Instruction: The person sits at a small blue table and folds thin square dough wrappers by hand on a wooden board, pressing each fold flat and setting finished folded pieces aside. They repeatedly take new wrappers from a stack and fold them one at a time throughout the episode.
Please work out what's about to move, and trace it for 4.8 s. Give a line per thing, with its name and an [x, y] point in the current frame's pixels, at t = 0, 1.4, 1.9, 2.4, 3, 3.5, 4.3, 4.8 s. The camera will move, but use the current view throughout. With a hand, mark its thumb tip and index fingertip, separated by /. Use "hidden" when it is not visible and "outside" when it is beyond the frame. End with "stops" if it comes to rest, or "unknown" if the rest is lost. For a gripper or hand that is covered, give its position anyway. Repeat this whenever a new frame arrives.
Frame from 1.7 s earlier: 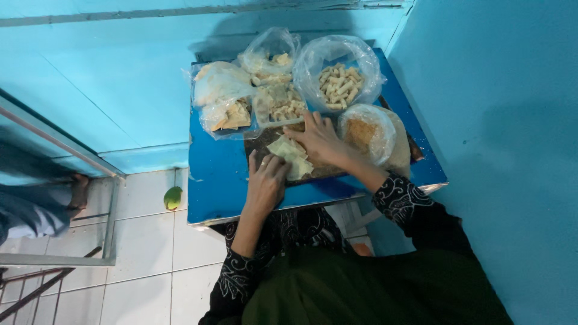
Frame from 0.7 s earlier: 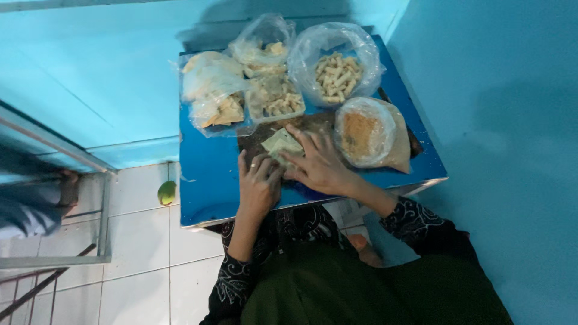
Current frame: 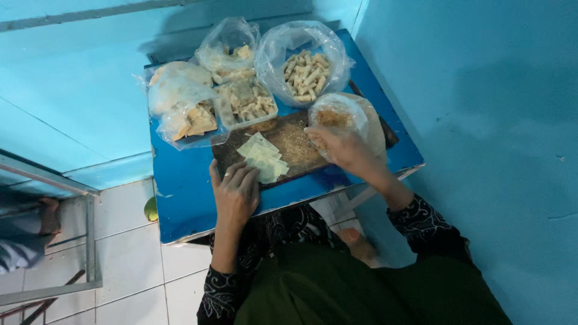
thin square dough wrapper: [268, 166] [268, 166] [268, 166] [268, 166] [265, 166] [264, 166] [260, 157] [260, 154]
left hand: [255, 180]/[257, 172] [253, 180]/[248, 180] [254, 179]/[249, 180] [256, 179]/[250, 180] [258, 173]/[254, 167] stops
right hand: [326, 141]/[308, 128] [330, 144]/[331, 136] [274, 180]/[264, 168] [286, 177]/[287, 168] [286, 168]/[283, 159] [274, 172]/[274, 167] [267, 167]/[275, 161] [270, 175]/[271, 167]

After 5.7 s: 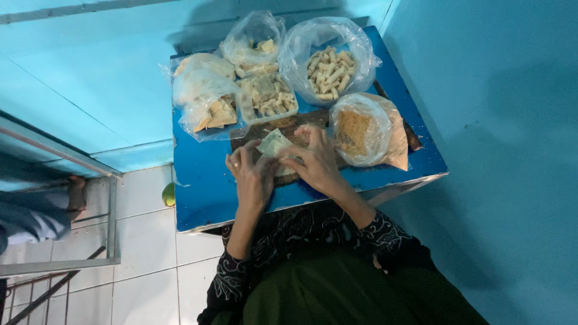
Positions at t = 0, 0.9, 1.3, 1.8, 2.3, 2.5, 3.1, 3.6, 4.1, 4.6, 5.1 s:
thin square dough wrapper: [275, 148] [282, 141] [330, 53] hidden hidden hidden hidden hidden hidden hidden hidden
left hand: [276, 166]/[273, 161] [277, 165]/[270, 161] [276, 164]/[268, 159] [262, 172]/[256, 169] [266, 173]/[259, 170] [269, 172]/[262, 170] [265, 170]/[263, 161] [268, 167]/[264, 157] [262, 173]/[260, 160] [261, 174]/[259, 165] [262, 175]/[260, 167]
right hand: [282, 162]/[282, 151] [279, 146]/[284, 138] [339, 73]/[334, 51] [355, 137]/[338, 120] [352, 137]/[345, 123] [340, 130]/[343, 121] [300, 163]/[304, 155] [322, 143]/[318, 134] [302, 157]/[296, 142] [328, 156]/[315, 140] [321, 154]/[315, 141]

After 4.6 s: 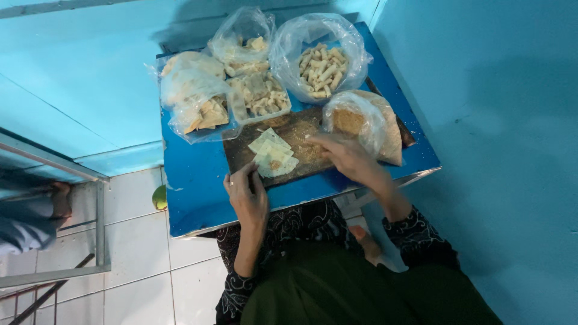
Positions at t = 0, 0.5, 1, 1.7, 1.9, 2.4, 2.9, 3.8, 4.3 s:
thin square dough wrapper: [275, 160] [275, 160] [275, 160] [276, 158] [276, 157] [274, 156] [271, 153] [269, 145] [269, 144]
left hand: [255, 173]/[253, 165] [256, 174]/[254, 166] [257, 174]/[246, 160] [264, 172]/[254, 156] [265, 169]/[256, 150] [268, 167]/[256, 146] [266, 173]/[267, 165] [265, 159]/[263, 154] [265, 158]/[263, 153]
right hand: [322, 153]/[308, 137] [315, 151]/[308, 139] [296, 142]/[293, 131] [294, 159]/[300, 153] [289, 160]/[294, 155] [286, 161]/[284, 154] [283, 175]/[282, 161] [276, 161]/[279, 152] [275, 158]/[278, 152]

